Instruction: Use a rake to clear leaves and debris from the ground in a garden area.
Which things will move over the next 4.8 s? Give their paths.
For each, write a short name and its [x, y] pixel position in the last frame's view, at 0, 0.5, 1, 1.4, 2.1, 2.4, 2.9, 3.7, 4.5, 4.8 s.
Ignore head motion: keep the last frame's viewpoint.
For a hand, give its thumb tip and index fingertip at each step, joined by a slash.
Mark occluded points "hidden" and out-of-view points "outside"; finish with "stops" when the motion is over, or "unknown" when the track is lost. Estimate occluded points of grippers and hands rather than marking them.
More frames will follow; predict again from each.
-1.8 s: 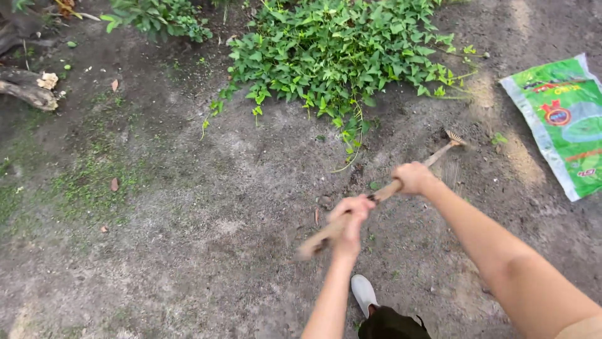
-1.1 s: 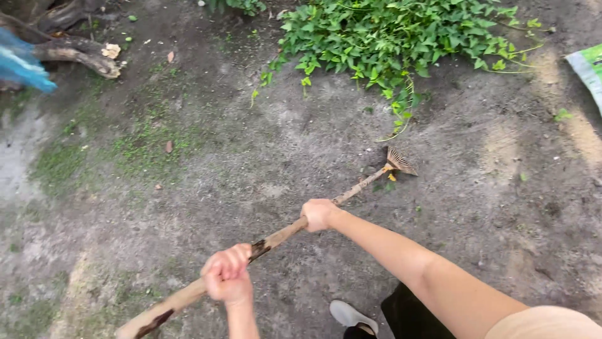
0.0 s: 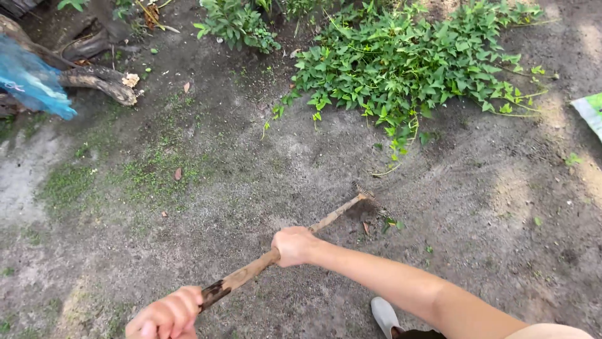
wooden-handled rake: [271, 257] [342, 191] [269, 211] [325, 164] [301, 226] [275, 313] outside [312, 304] [356, 303] outside
small pile of green leaves and debris: [378, 222] [370, 212] [370, 212] [370, 212] [370, 212] [370, 212] [370, 212] [370, 212] [370, 212] [342, 228]
left hand: [150, 322]/[169, 336] [323, 220]/[321, 231] [194, 267]/[209, 277] [328, 191]/[324, 195] [278, 260]/[282, 270] outside outside outside outside outside
right hand: [285, 259]/[283, 254] [347, 198]/[346, 191] [278, 217]/[277, 214] [328, 161]/[322, 155] [312, 226]/[309, 220] [291, 299]/[290, 293] [322, 319]/[321, 309] [324, 288]/[321, 281] [361, 295]/[357, 290] outside

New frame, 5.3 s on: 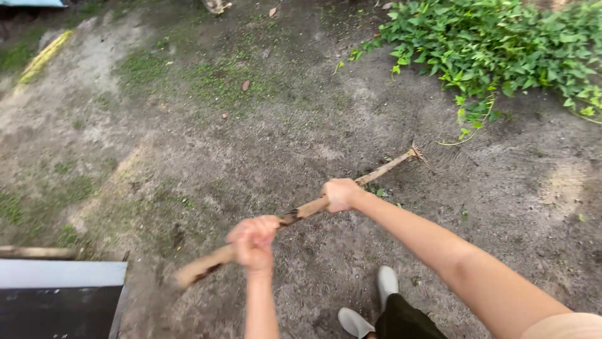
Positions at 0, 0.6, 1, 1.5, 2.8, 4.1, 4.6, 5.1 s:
wooden-handled rake: [315, 206] [285, 164] [285, 88] [295, 29] [331, 12] [311, 18] [294, 26] [249, 5]
green vine sprig: [356, 54] [356, 54] [356, 54] [356, 54] [356, 54] [364, 49] [364, 43] [359, 45]
left hand: [250, 228]/[254, 241] [212, 176]/[220, 190] [248, 109]/[250, 115] [278, 33]/[274, 38] unknown
right hand: [328, 208]/[330, 203] [296, 175]/[301, 173] [297, 98]/[289, 93] [307, 47]/[300, 42] [329, 18]/[330, 18] [303, 28]/[305, 28] [301, 40]/[300, 39] [253, 8]/[250, 7]

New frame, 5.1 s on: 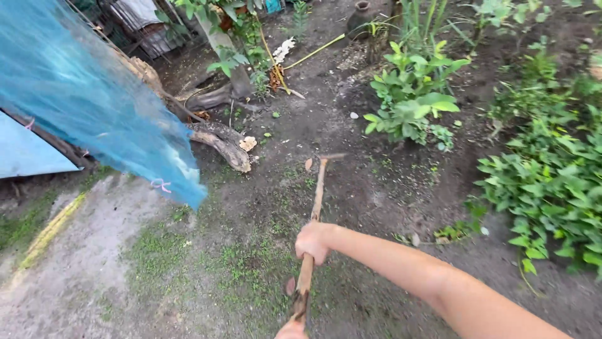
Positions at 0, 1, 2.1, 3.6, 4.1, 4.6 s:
wooden-handled rake: [309, 252] [333, 221] [450, 262] [290, 132] [308, 101] [253, 103]
right hand: [319, 260]/[313, 255] [333, 249]/[342, 243] [554, 307]/[544, 328] [288, 120]/[288, 124] [318, 92]/[320, 103] [244, 90]/[248, 92]

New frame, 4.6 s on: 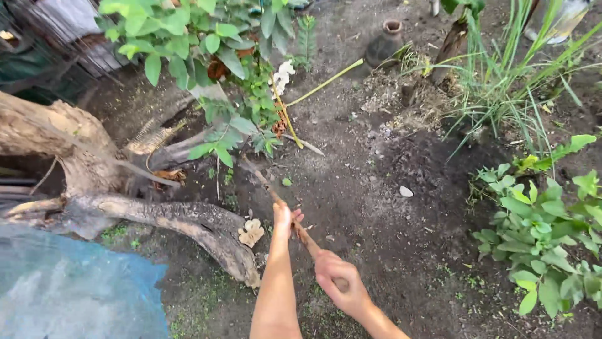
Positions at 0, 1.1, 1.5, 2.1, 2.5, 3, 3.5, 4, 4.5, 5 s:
wooden-handled rake: [303, 235] [364, 238] [450, 272] [424, 320] outside [417, 324] [326, 229] [408, 273] [483, 283] [290, 240]
small green fruit: [286, 182] [286, 182] [286, 182] [311, 195] hidden hidden hidden [348, 234] [346, 255] [346, 255]
left hand: [284, 196]/[287, 198] [359, 233]/[358, 234] [430, 267]/[437, 265] [396, 289]/[399, 291] outside [386, 282]/[389, 284] [324, 224]/[326, 223] [392, 256]/[389, 256] [445, 266]/[451, 267] [283, 232]/[283, 231]
right hand: [322, 281]/[331, 284] [408, 280]/[407, 291] outside outside outside outside [328, 254]/[337, 253] [447, 313]/[459, 323] outside [317, 268]/[320, 276]

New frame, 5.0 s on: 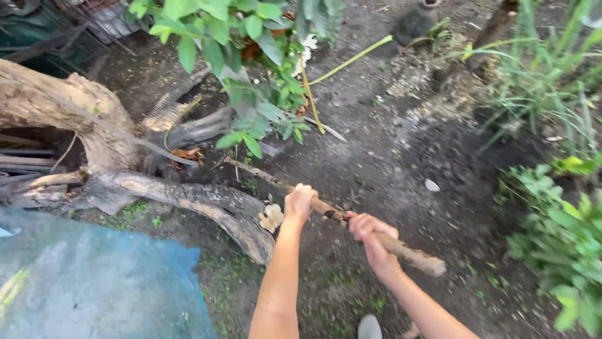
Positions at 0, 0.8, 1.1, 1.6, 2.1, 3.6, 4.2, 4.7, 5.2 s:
wooden-handled rake: [325, 208] [331, 172] [353, 177] [422, 178] [318, 185] [234, 190] [299, 189] [444, 231] [560, 253]
dried brown leaf with long stalk: [186, 156] [186, 156] [186, 156] [186, 156] [186, 156] [162, 141] [201, 137] [310, 189] [482, 240]
left hand: [312, 201]/[313, 200] [325, 169]/[326, 172] [345, 169]/[344, 172] [401, 174]/[402, 175] [307, 179]/[308, 179] [237, 192]/[236, 192] [298, 188]/[298, 188] [414, 219]/[418, 221] [496, 225]/[498, 228]
right hand: [360, 233]/[362, 241] [357, 171]/[360, 188] [376, 180]/[384, 194] [471, 192]/[470, 208] [343, 196]/[347, 205] [245, 203]/[241, 200] [303, 199]/[315, 203] [510, 259]/[517, 274] outside

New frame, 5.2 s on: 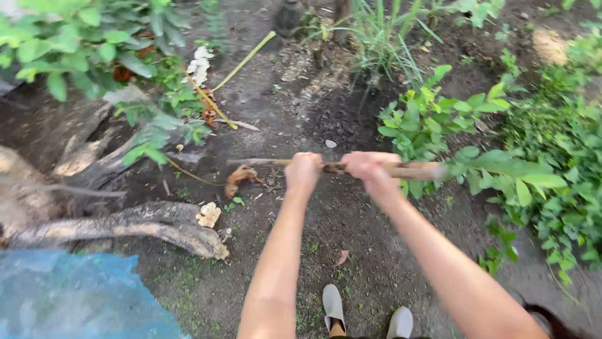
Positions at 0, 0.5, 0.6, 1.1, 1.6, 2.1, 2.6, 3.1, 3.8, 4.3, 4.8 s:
wooden-handled rake: [331, 167] [241, 176] [240, 178] [338, 215] [499, 223] [401, 190] [294, 212] [420, 227] outside outside outside
dried brown leaf with long stalk: [240, 177] [203, 191] [203, 191] [203, 191] [366, 225] [316, 200] [277, 188] [336, 221] [413, 279] outside outside
left hand: [312, 164]/[315, 166] [243, 177]/[242, 175] [245, 178]/[243, 175] [326, 201]/[329, 204] [464, 208]/[467, 209] [372, 183]/[375, 183] [289, 202]/[289, 205] [397, 213]/[398, 215] [414, 307]/[415, 308] outside outside
right hand: [357, 168]/[366, 178] [242, 195]/[256, 194] [245, 195]/[257, 195] [358, 232]/[364, 239] [586, 256]/[578, 267] [463, 207]/[460, 220] [306, 234]/[318, 239] [470, 256]/[481, 262] outside outside outside

